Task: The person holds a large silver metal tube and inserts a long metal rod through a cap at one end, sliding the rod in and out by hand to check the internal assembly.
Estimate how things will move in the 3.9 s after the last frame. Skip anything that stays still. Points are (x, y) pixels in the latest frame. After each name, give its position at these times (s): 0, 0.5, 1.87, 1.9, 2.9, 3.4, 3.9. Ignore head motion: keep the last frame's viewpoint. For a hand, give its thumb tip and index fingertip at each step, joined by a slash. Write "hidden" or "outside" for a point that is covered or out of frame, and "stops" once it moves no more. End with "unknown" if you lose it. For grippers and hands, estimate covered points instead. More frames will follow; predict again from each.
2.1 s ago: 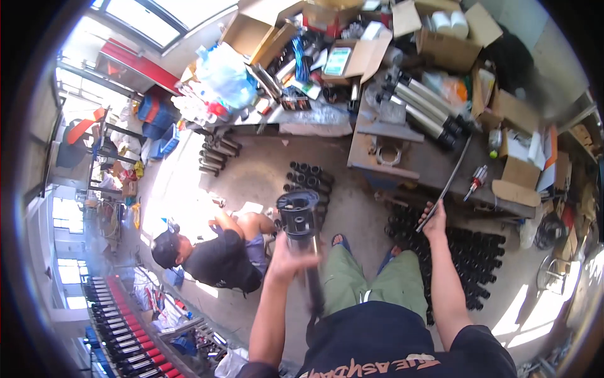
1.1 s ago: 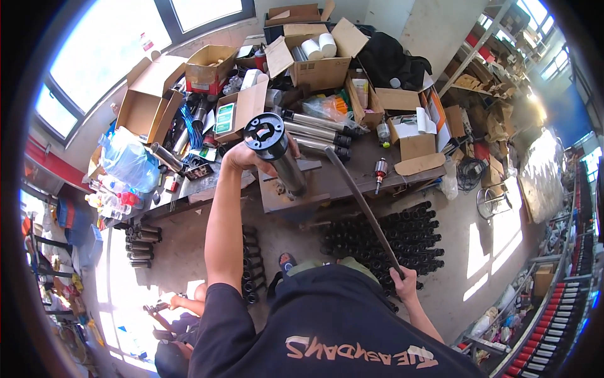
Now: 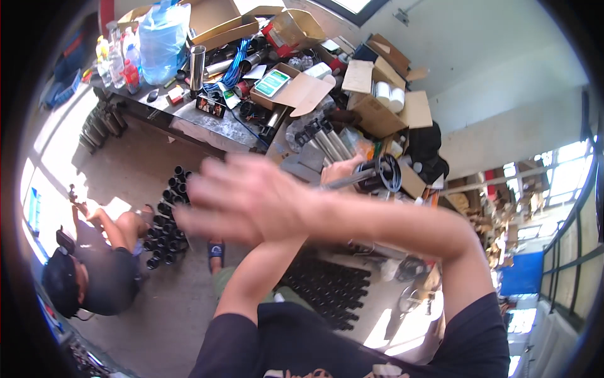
silver metal tube with black end caps: (347, 177) (329, 182) (344, 189) (337, 182) (346, 181) (321, 167) (326, 174)
long metal rod: (335, 184) (381, 181) (329, 124) (327, 122) (388, 185) (329, 187) (373, 159)
left hand: (370, 196)/(365, 168) (357, 181)/(348, 159) (374, 184)/(358, 159) (370, 183)/(355, 158) (356, 174)/(341, 151) (358, 170)/(341, 150) (355, 175)/(339, 153)
right hand: (234, 214)/(203, 204) (387, 276)/(393, 265) (241, 130)/(247, 125) (267, 101)/(273, 97) (410, 132)/(409, 130) (307, 287)/(292, 294) (412, 157)/(409, 156)

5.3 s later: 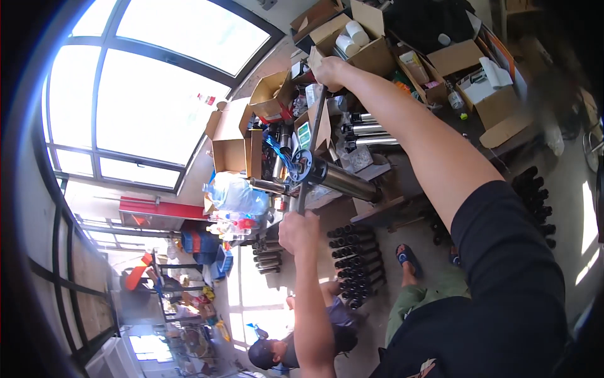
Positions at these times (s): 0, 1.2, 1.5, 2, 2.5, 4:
silver metal tube with black end caps: (340, 180) (331, 192) (346, 174) (338, 178) (350, 187) (344, 180)
long metal rod: (311, 151) (368, 176) (367, 198) (386, 226) (387, 279) (323, 143)
left hand: (303, 212)/(298, 219) (280, 149)/(275, 149) (333, 179)/(312, 161) (337, 179)/(333, 171) (340, 175)/(338, 168) (291, 198)/(281, 201)
right hand: (329, 88)/(329, 82) (424, 203)/(438, 200) (411, 247)/(431, 255) (417, 273)/(434, 282) (361, 306)/(368, 322) (371, 67)/(373, 56)

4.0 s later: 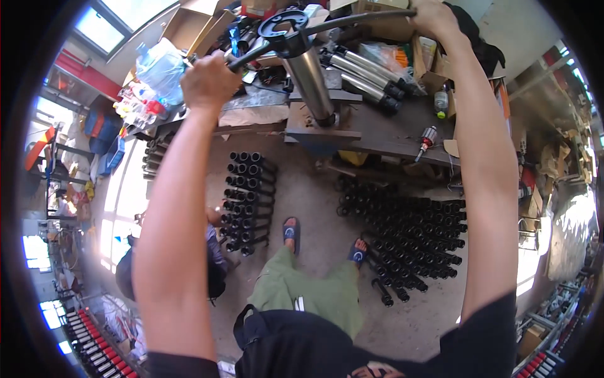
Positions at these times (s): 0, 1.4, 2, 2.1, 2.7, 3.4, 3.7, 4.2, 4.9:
silver metal tube with black end caps: (308, 77) (284, 92) (281, 159) (300, 159) (308, 127) (321, 133) (322, 133) (301, 125) (293, 124)
long metal rod: (316, 28) (399, 46) (410, 183) (402, 185) (397, 179) (398, 180) (405, 164) (400, 146) (398, 147)
left hand: (237, 64)/(221, 64) (279, 104)/(287, 78) (275, 132)/(299, 160) (277, 134)/(322, 158) (263, 106)/(323, 131) (283, 117)/(345, 139) (280, 117)/(340, 137) (260, 104)/(312, 122) (254, 114)/(306, 122)
right hand: (409, 10)/(416, 7) (451, 68)/(450, 67) (397, 241)/(395, 248) (393, 239)/(391, 248) (387, 228)/(387, 238) (387, 225)/(387, 235) (389, 202)/(389, 212) (382, 190)/(378, 191) (383, 240)/(384, 243)

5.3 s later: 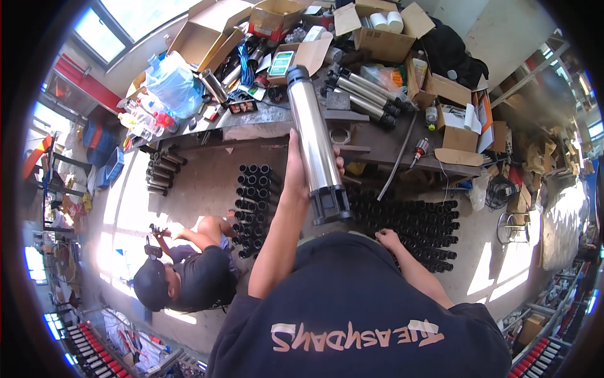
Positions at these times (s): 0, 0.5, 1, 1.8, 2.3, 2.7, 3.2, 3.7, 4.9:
silver metal tube with black end caps: (314, 140) (306, 131) (330, 197) (262, 254) (254, 231) hidden hidden hidden hidden
long metal rod: (399, 158) (399, 158) (399, 158) (399, 158) (399, 158) (412, 152) (421, 200) (397, 161) (452, 89)
silver metal tube with black end caps: hidden hidden hidden (335, 200) (276, 246) (288, 138) (335, 93) (343, 98) (365, 116)
left hand: (292, 131)/(328, 134) (279, 132)/(317, 137) (328, 220)/(320, 202) (267, 263)/(258, 269) (267, 285)/(267, 286) (320, 151)/(300, 116) (346, 65)/(336, 61) (365, 90)/(346, 80) (399, 103)/(378, 88)
right hand: (376, 233)/(378, 235) (379, 239)/(383, 240) (343, 184)/(346, 141) (339, 203)/(349, 197) (406, 211)/(402, 215) (394, 179)/(390, 188) (398, 255)/(396, 266) (407, 244)/(409, 255) (442, 55)/(442, 60)

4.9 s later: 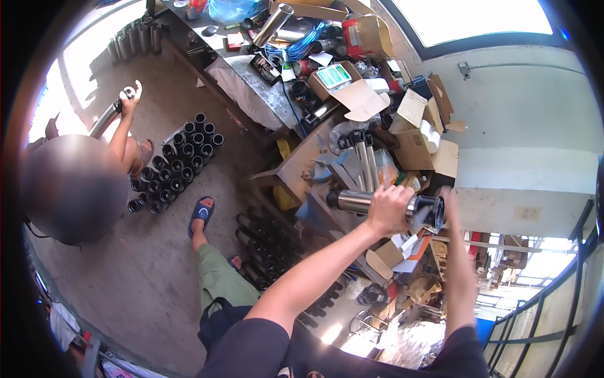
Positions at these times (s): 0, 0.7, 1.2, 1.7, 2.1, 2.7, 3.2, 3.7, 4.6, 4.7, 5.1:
long metal rod: (425, 214) (398, 218) (427, 131) (393, 144) (396, 139) (434, 197) (410, 202) (422, 287) (395, 280) (393, 278) (381, 267)
silver metal tube with black end caps: (376, 204) (367, 174) (369, 177) (369, 160) (363, 172) (380, 181) (362, 175) (351, 175) (450, 248) (449, 249) (428, 246)
left hand: (411, 220)/(409, 198) (419, 239)/(408, 213) (433, 229)/(424, 245) (379, 195)/(371, 193) (335, 144)/(325, 135) (373, 114)/(373, 107) (368, 128)/(353, 88) (366, 150)/(377, 154) (437, 270)/(433, 266) (431, 268)/(434, 270) (427, 253)/(426, 241)
right hand: (442, 188)/(437, 190) (313, 307)/(297, 305) (395, 45)/(390, 48) (431, 97)/(431, 96) (458, 133)/(452, 142) (465, 241)/(457, 245) (442, 276)/(432, 283) (437, 331)/(426, 332) (314, 273)/(309, 272) (313, 270)/(308, 270) (308, 258)/(305, 258)

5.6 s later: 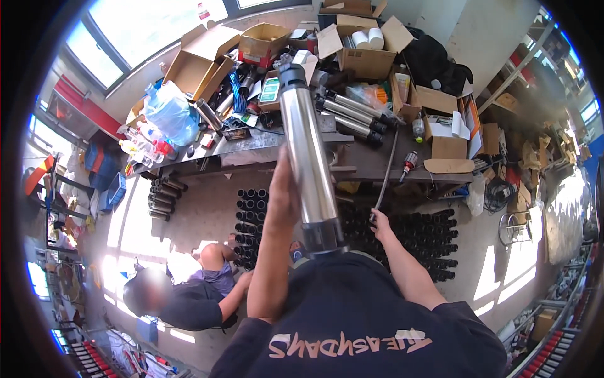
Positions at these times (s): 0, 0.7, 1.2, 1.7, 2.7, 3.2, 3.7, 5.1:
long metal rod: (388, 170) (384, 177) (384, 177) (391, 178) (403, 180) (392, 121) (380, 120) (392, 171)
silver metal tube with black end caps: (308, 156) (310, 159) (316, 157) (316, 159) (324, 182) (322, 126) (315, 126) (301, 159)
left hand: (277, 154)/(310, 146) (286, 144)/(320, 140) (293, 133)/(327, 142) (296, 137)/(330, 141) (313, 169)/(336, 172) (315, 114)/(331, 125) (315, 118)/(327, 135) (283, 150)/(312, 156)
right hand: (372, 209)/(370, 212) (390, 254)/(390, 255) (388, 243)/(387, 242) (381, 198)/(377, 203) (404, 243)/(406, 256) (435, 174)/(441, 180) (448, 171)/(455, 182) (387, 202)/(381, 215)

